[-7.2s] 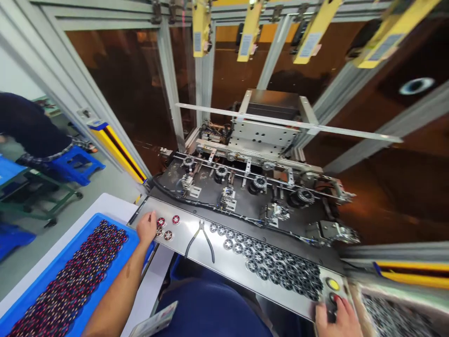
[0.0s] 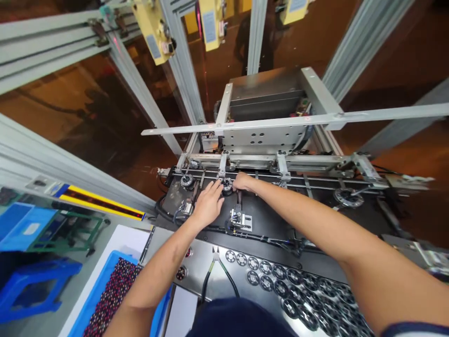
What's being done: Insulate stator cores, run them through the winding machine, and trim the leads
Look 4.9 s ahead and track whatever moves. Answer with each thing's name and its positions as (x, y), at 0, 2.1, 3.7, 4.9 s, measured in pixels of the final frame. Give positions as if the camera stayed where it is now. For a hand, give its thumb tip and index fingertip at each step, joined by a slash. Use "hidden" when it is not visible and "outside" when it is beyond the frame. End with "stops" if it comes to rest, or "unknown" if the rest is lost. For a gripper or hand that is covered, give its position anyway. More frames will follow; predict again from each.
left hand: (221, 197)/(225, 187) (284, 215)/(281, 192) (337, 226)/(359, 202) (337, 226)/(361, 202)

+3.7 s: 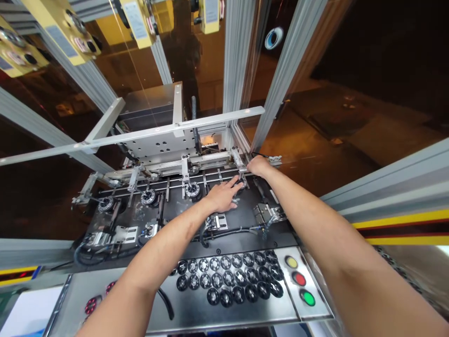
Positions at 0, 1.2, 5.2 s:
left hand: (234, 207)/(243, 184) (233, 207)/(243, 184) outside/(68, 333)
right hand: (238, 164)/(241, 163) (244, 174)/(245, 177) (269, 329)/outside

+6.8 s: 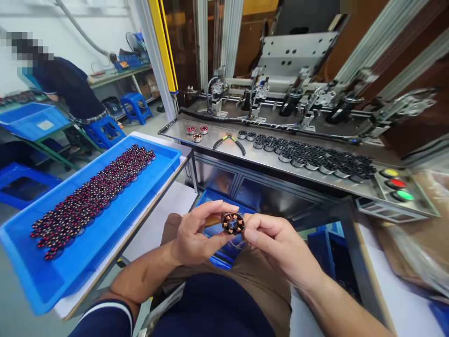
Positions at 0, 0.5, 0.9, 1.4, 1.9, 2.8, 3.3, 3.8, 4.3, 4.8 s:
copper-wound stator core: (233, 224) (243, 227) (241, 219) (239, 229) (243, 230) (239, 234) (240, 235) (238, 230) (242, 236) (241, 235)
left hand: (234, 237)/(222, 202) (244, 238)/(234, 202) (242, 234)/(233, 192) (245, 246)/(235, 201) (244, 246)/(243, 208) (250, 241)/(247, 219) (248, 246)/(245, 222) (248, 244)/(242, 217) (250, 249)/(250, 224) (247, 245)/(250, 221)
right hand: (249, 232)/(256, 247) (242, 254)/(236, 258) (261, 243)/(248, 248) (253, 258)/(261, 272) (254, 229)/(259, 245) (259, 229)/(254, 237) (257, 223)/(255, 235) (253, 233)/(252, 243) (263, 240)/(259, 245) (258, 247)/(254, 253)

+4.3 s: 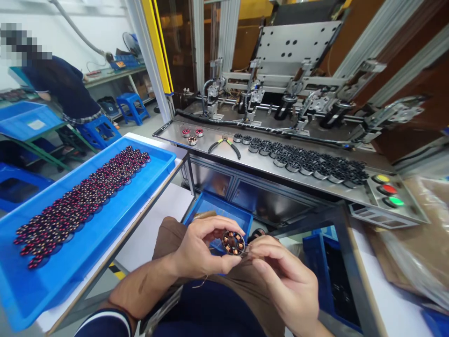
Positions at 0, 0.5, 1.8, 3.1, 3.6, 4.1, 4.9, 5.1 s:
copper-wound stator core: (234, 244) (232, 243) (246, 257) (247, 247) (246, 244) (246, 249) (248, 255) (250, 256)
left hand: (241, 259)/(241, 233) (239, 254)/(241, 230) (262, 285)/(251, 242) (236, 264)/(240, 227) (251, 271)/(241, 238) (252, 267)/(244, 235) (251, 262)/(252, 245) (252, 264)/(253, 245)
right hand: (254, 250)/(250, 255) (249, 257)/(244, 264) (262, 263)/(255, 268) (266, 247)/(259, 256) (262, 244)/(257, 259) (251, 237)/(248, 255) (266, 260)/(282, 238) (261, 265)/(264, 243)

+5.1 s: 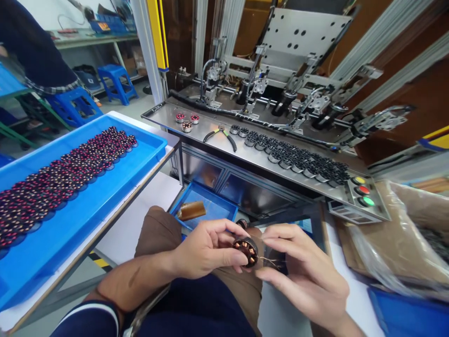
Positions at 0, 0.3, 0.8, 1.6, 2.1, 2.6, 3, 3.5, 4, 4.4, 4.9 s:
copper-wound stator core: (246, 252) (242, 246) (249, 253) (248, 238) (255, 242) (252, 238) (246, 223) (254, 240) (247, 236) (243, 230) (246, 236)
left hand: (249, 261)/(247, 239) (247, 263)/(244, 237) (243, 231)/(257, 268) (246, 262)/(249, 227) (250, 245)/(264, 238) (254, 251)/(253, 226) (247, 242)/(239, 215) (250, 267)/(251, 229) (255, 254)/(254, 223) (250, 249)/(250, 219) (239, 240)/(262, 228)
right hand: (257, 261)/(264, 241) (262, 249)/(252, 253) (273, 247)/(261, 256) (282, 237)/(275, 251) (281, 236)/(276, 249) (282, 237)/(274, 250) (256, 240)/(251, 262) (271, 237)/(242, 232) (250, 246)/(257, 230) (263, 238)/(260, 251) (260, 242)/(258, 250)

